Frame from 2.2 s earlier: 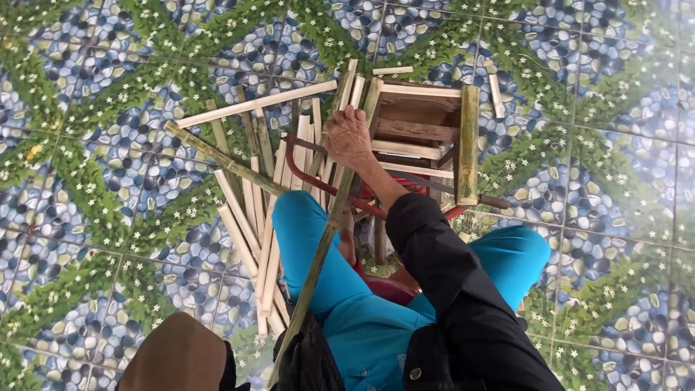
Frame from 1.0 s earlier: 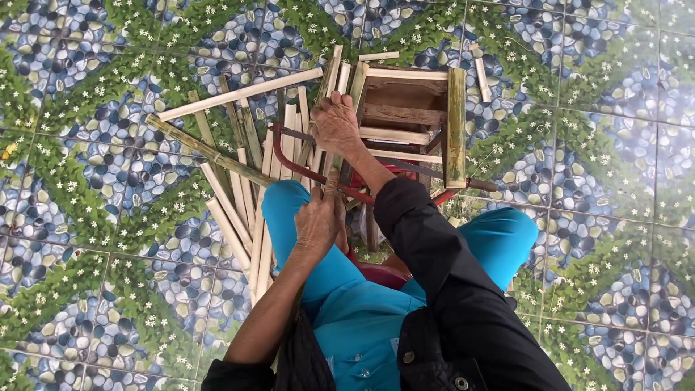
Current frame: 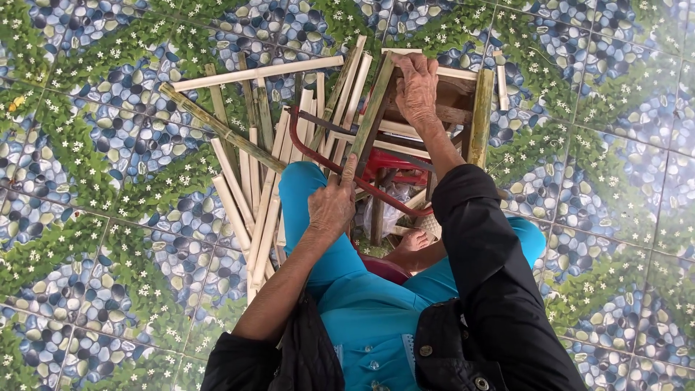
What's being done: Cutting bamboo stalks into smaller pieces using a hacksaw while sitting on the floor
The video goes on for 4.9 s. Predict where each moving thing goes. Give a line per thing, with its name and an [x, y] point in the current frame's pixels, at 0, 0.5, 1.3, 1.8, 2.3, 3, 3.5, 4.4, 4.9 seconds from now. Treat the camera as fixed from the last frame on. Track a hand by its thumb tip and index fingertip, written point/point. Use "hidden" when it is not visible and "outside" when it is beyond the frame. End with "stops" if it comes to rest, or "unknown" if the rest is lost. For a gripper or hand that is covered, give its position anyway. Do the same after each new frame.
long green bamboo strip: [341, 191] [328, 172] [308, 101] [333, 37] [295, 39] [287, 184] [335, 213] [331, 187] [328, 188]
left hand: [351, 184]/[351, 157] [340, 172]/[333, 144] [316, 90]/[304, 53] outside [281, 8]/outside [331, 203]/[326, 191] [356, 213]/[348, 196] [334, 182]/[341, 194] [335, 175]/[341, 187]
right hand: [412, 86]/[395, 58] [408, 82]/[402, 57] [410, 81]/[402, 63] [379, 130]/[365, 128] [392, 186]/[371, 170] [434, 217]/[414, 204] [424, 180]/[405, 176] [432, 69]/[433, 66] [489, 86]/[491, 71]

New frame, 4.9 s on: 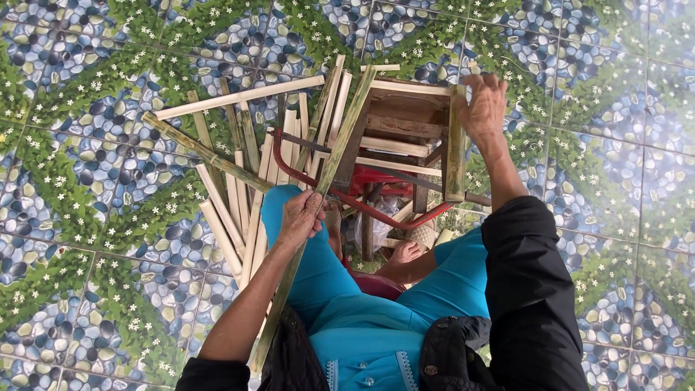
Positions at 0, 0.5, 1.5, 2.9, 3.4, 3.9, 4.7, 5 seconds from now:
long green bamboo strip: [313, 209] [311, 212] [312, 215] [311, 214] [312, 214] [314, 215] [304, 205] [280, 234]
left hand: [319, 195]/[326, 207] [322, 192]/[328, 202] [321, 197]/[322, 192] [324, 195]/[318, 188] [325, 195]/[317, 188] [325, 198]/[324, 191] [319, 198]/[313, 189] [336, 227]/[338, 225]
right hand: [462, 98]/[463, 83] [445, 115]/[457, 97] [447, 119]/[463, 99] [445, 132]/[462, 111] [449, 132]/[465, 112] [448, 131]/[465, 112] [463, 115]/[481, 101] [416, 218]/[425, 193]

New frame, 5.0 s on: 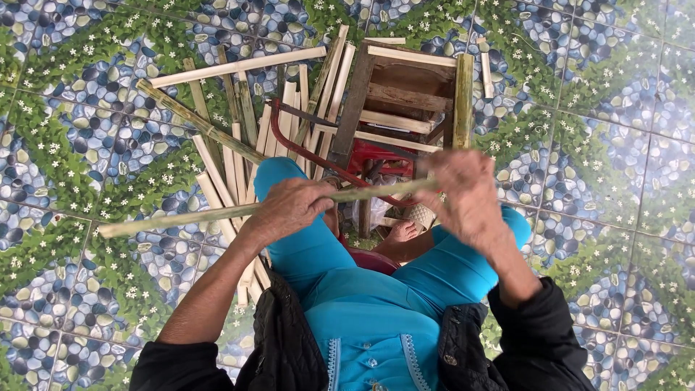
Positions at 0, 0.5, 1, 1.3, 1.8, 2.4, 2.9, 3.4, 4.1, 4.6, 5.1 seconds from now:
long green bamboo strip: [277, 206] [361, 199] [374, 166] [376, 154] [375, 152] [381, 155] stops
short wide green bamboo piece: [395, 122] [395, 122] [395, 122] [395, 122] [395, 122] [395, 122] [389, 116] [390, 117] [392, 113] [398, 137] [395, 174]
left hand: [334, 200]/[336, 198] [339, 209]/[345, 186] [335, 192]/[327, 190] [331, 197]/[323, 195] [304, 189]/[291, 165] [305, 183]/[293, 163] [305, 181]/[293, 162] [304, 181]/[293, 163] [303, 182]/[293, 164] [304, 184]/[295, 166] [307, 186]/[308, 173]
right hand: [415, 193]/[426, 168] [417, 231]/[419, 218] [413, 194]/[417, 184] [423, 182]/[424, 169] [408, 170]/[415, 155] [395, 128]/[403, 123] [395, 123]/[398, 123] [394, 128]/[393, 132] [395, 125]/[396, 118] [382, 148]/[387, 148] [390, 195]/[384, 209]

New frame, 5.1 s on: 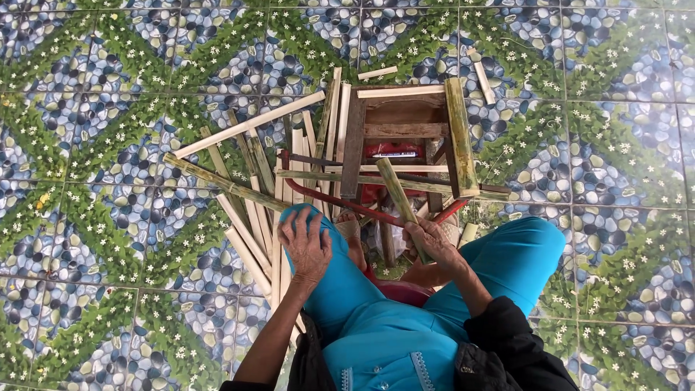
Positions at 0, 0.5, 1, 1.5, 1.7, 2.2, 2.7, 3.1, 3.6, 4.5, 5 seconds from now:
short wide green bamboo piece: [404, 209] [386, 208] [358, 156] [357, 144] stops
left hand: [325, 229]/[324, 216] [378, 199]/[377, 196] [355, 141]/[344, 131] [360, 131]/[346, 121] [363, 129]/[349, 120] [362, 124]/[346, 117] [374, 123]/[356, 118] [376, 124]/[357, 119] [377, 123]/[353, 107] [384, 112]/[359, 90] [381, 110]/[357, 88]
right hand: [408, 222]/[405, 237] [395, 236]/[384, 241] [367, 203]/[359, 201] [350, 200]/[348, 194] [350, 200]/[350, 191] [349, 200]/[355, 186] [352, 200]/[362, 180] [350, 201]/[362, 176] [354, 202]/[365, 174] [373, 122]/[380, 97] [374, 105]/[378, 82]

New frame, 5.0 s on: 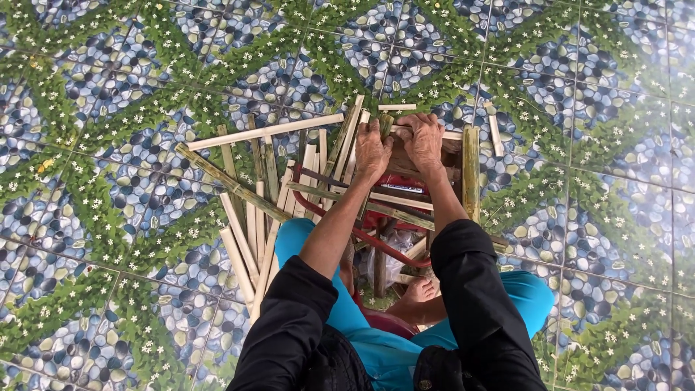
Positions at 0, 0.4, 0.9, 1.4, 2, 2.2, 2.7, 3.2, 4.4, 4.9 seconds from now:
short wide green bamboo piece: [470, 182] [470, 182] [470, 182] [470, 182] [470, 182] [470, 182] [470, 182] [470, 182] [480, 185] [492, 181]
right hand: [392, 136]/[400, 117] [392, 137]/[397, 120] [391, 127]/[393, 112] [392, 124]/[393, 113] [393, 127]/[391, 118] [395, 127]/[393, 119] [395, 127]/[391, 122] [400, 129]/[397, 121] [475, 158]/[485, 143] [480, 140]/[491, 142]

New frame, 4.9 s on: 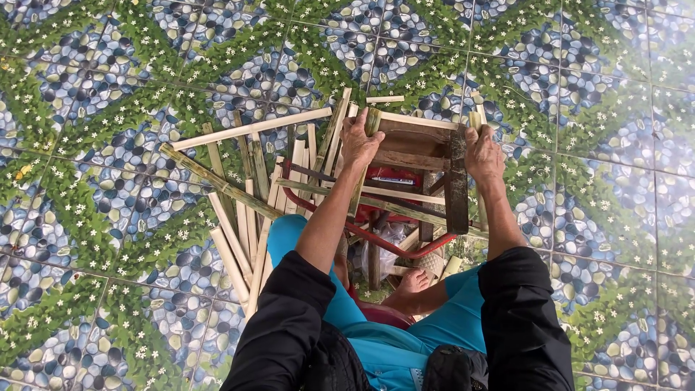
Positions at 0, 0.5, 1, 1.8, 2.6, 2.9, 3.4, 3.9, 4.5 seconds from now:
short wide green bamboo piece: [479, 169] [462, 175] [457, 175] [457, 176] [459, 170] stops
left hand: [380, 136]/[366, 110] [381, 136]/[366, 110] [381, 136]/[366, 110] [380, 134]/[365, 109] [381, 133]/[365, 108] [378, 132]/[363, 108] [378, 131]/[363, 107] [381, 127]/[359, 108] [353, 209]/[342, 184]
right hand: [466, 129]/[477, 131] [453, 141]/[478, 128] [450, 142]/[471, 140] [448, 142]/[468, 139] [416, 127]/[414, 114] [389, 120]/[383, 110] [389, 120]/[382, 110] [397, 120]/[393, 105] [409, 184]/[409, 165]

